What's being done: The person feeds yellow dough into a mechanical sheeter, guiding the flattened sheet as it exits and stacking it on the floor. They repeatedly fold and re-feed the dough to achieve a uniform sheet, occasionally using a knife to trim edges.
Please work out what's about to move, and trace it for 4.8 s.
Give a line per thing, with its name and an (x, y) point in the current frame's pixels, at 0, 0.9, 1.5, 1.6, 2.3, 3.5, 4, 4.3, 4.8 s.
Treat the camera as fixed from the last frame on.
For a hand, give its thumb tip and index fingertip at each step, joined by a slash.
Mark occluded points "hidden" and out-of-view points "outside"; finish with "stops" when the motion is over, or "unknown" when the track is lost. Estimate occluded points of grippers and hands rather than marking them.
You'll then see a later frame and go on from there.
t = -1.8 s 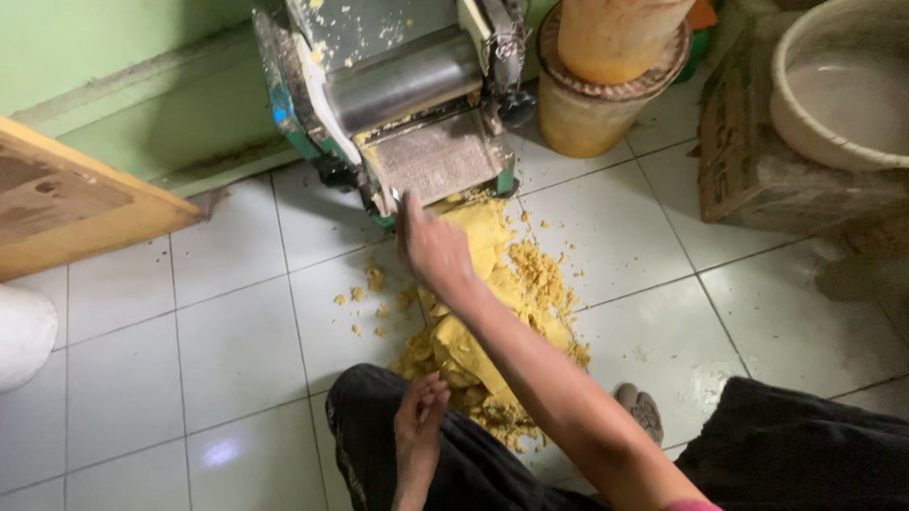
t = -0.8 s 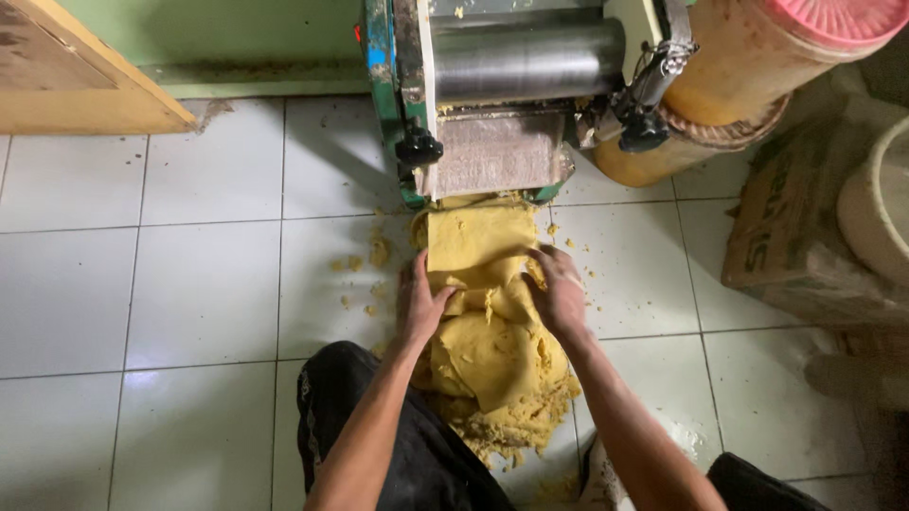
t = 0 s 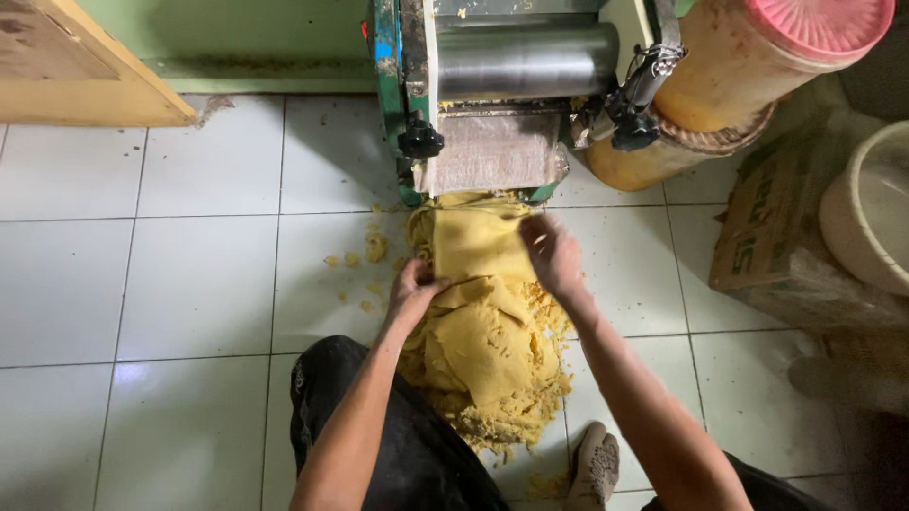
yellow dough sheet: (480, 246) (483, 245) (529, 196) (522, 180) (525, 154) stops
black adjustment knob: (420, 141) (420, 141) hidden hidden hidden (446, 156) (436, 148) (451, 156) (449, 143)
left hand: (449, 279)/(436, 265) (470, 253)/(477, 235) (513, 59)/(543, 51) outside (442, 129)/(393, 116) (442, 118)/(450, 147) (479, 137)/(431, 135) (447, 113)/(458, 151) (478, 130)/(445, 154)
right hand: (516, 237)/(519, 226) (499, 261)/(502, 236) (594, 105)/(587, 72) (591, 52)/(580, 23) (712, 87)/(715, 61) (773, 352)/(762, 309) (767, 355)/(753, 312) (748, 355)/(734, 311) (748, 356)/(732, 310)

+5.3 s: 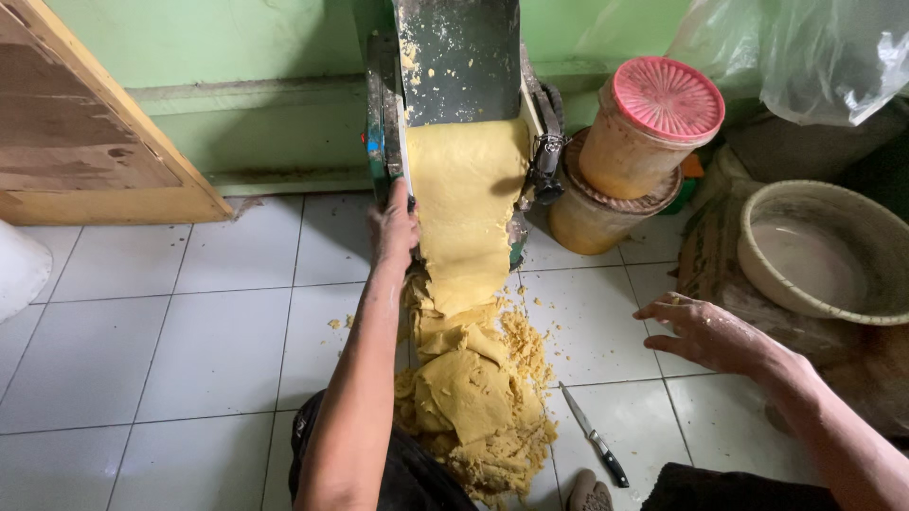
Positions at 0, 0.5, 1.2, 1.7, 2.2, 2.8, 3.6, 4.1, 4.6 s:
left hand: (403, 179)/(410, 203) (417, 182)/(402, 199) (319, 313)/(291, 293) (355, 282)/(352, 250) (385, 273)/(386, 255) (372, 388)/(361, 365) (422, 421)/(414, 397) (414, 429)/(406, 409) (413, 429)/(407, 408)
right hand: (643, 347)/(634, 316) (647, 350)/(634, 316) (661, 375)/(653, 346) unknown

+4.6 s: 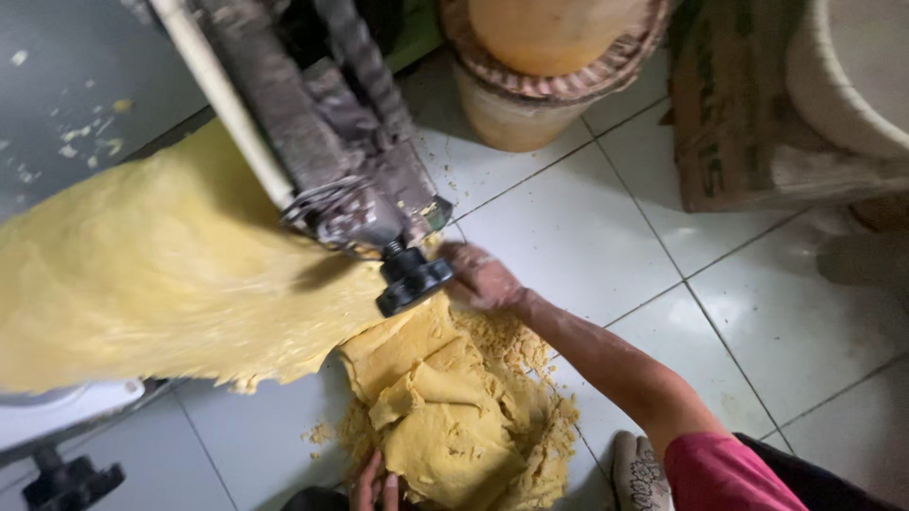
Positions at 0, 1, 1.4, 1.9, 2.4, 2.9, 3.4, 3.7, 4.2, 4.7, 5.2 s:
yellow dough sheet: (178, 284) (178, 284) (178, 284) (178, 284) (243, 285) outside outside outside outside outside outside
left hand: (388, 472)/(374, 449) (507, 403)/(451, 345) (461, 444)/(411, 398) (352, 347)/(292, 334) (375, 345)/(360, 321) (265, 484)/(349, 410) (293, 467)/(346, 393) (330, 449)/(348, 399) (322, 453)/(302, 389) (289, 403)/(256, 347) (268, 351)/(248, 312)
right hand: (447, 284)/(440, 248) (507, 379)/(469, 350) (405, 478)/(384, 426) (422, 335)/(436, 304) (390, 315)/(385, 306) (434, 428)/(412, 378) (414, 474)/(399, 423) (406, 465)/(408, 420) (405, 440)/(404, 406) (397, 426)/(389, 381) (391, 398)/(379, 358)

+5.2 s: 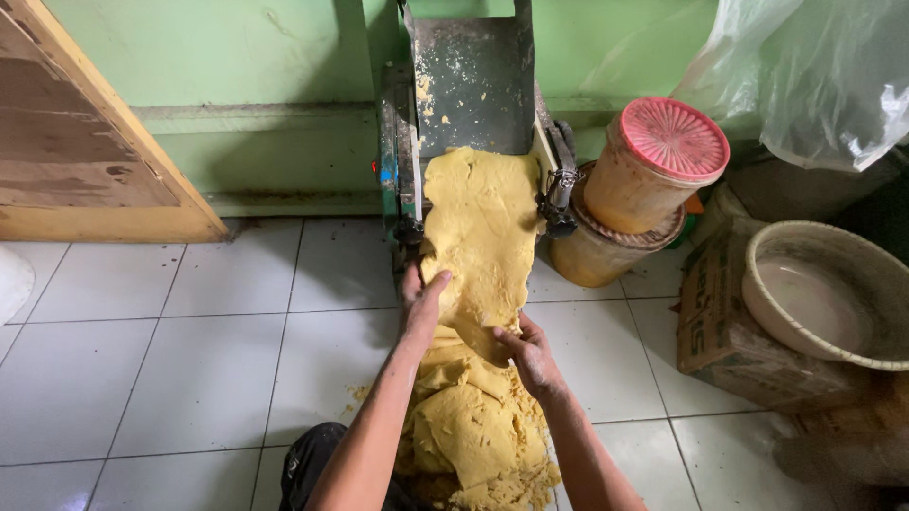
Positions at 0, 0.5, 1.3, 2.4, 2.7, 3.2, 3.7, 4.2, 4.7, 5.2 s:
yellow dough sheet: (480, 244) (481, 243) (460, 205) (488, 255) (480, 262) (469, 258) (472, 257) (476, 288) (464, 340) (453, 352)
left hand: (447, 273)/(438, 256) (448, 289)/(435, 300) (474, 275)/(484, 285) (483, 130)/(501, 105) (468, 141)/(495, 111) (437, 313)/(423, 295) (447, 300)/(431, 294) (454, 329)/(433, 313) (460, 386)/(434, 343) (444, 413)/(432, 377)
right hand: (495, 332)/(491, 312) (500, 321)/(493, 316) (431, 64)/(416, 20) (578, 415)/(561, 382) (559, 505)/(543, 482) (516, 375)/(519, 359) (497, 294)/(506, 291) (499, 322)/(506, 316) (498, 371)/(512, 348) (506, 422)/(504, 402)

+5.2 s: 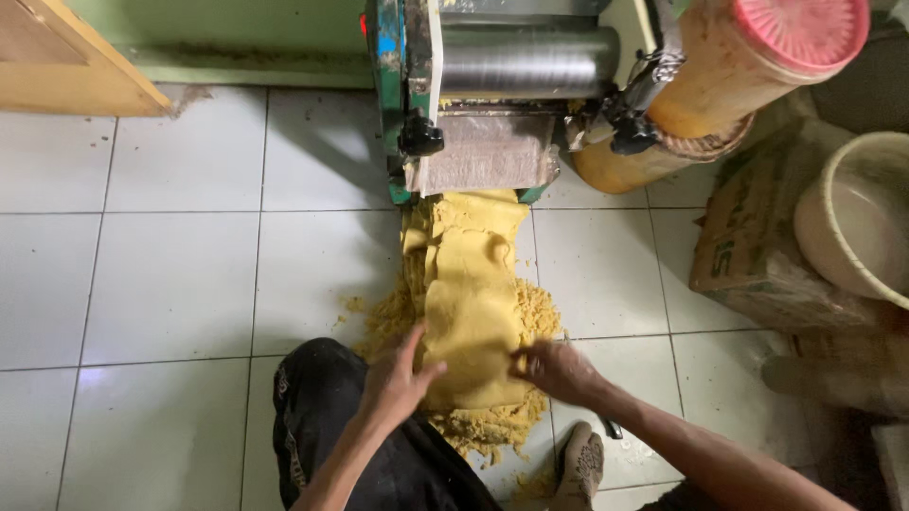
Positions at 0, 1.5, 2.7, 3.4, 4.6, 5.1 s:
yellow dough sheet: (472, 319) (466, 264) (466, 290) (470, 294) (479, 276) (495, 184)
left hand: (447, 361)/(432, 318) (456, 252)/(456, 226) (422, 112)/(408, 120) (436, 125)/(407, 135) (486, 249)/(478, 230) (491, 28)/outside
right hand: (512, 365)/(509, 341) (473, 248)/(478, 217) (476, 326)/(469, 304) (478, 327)/(472, 306) (520, 259)/(524, 243) (560, 79)/(547, 43)

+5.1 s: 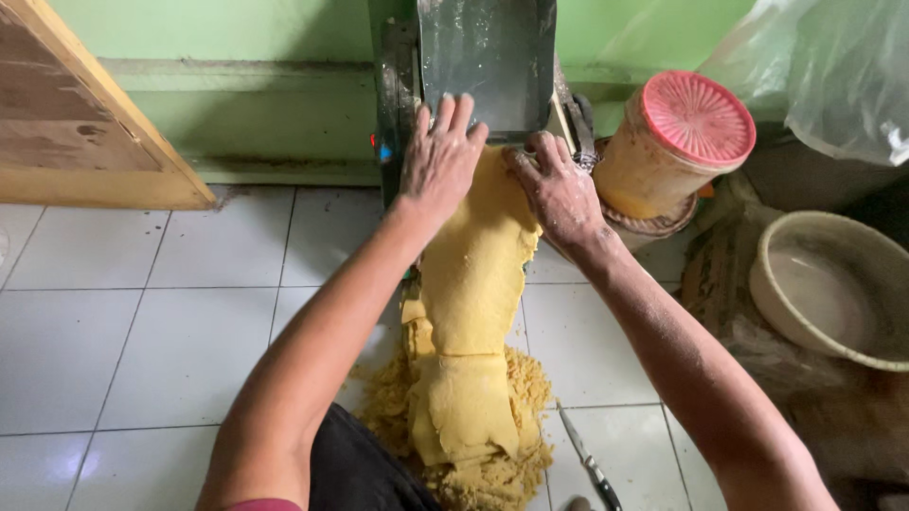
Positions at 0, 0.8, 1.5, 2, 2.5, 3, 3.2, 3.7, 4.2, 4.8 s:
yellow dough sheet: (479, 255) (481, 192) (459, 204) (456, 204) (478, 228) (475, 229) (473, 220) (480, 220) (487, 219) (478, 216)
left hand: (470, 146)/(478, 127) (362, 146)/(357, 126) (448, 305)/(430, 281) (465, 315)/(460, 301) (474, 325)/(469, 319) (452, 313)/(428, 291) (420, 294)/(400, 276) (434, 263)/(409, 243) (403, 213)/(424, 227) (429, 218)/(407, 223)
right hand: (520, 178)/(508, 155) (540, 179)/(535, 167) (537, 299)/(539, 287) (492, 306)/(501, 282) (500, 325)/(491, 319) (491, 317)/(495, 305) (491, 324)/(506, 302) (473, 112)/(479, 114) (500, 129)/(503, 135) (498, 134)/(500, 132)

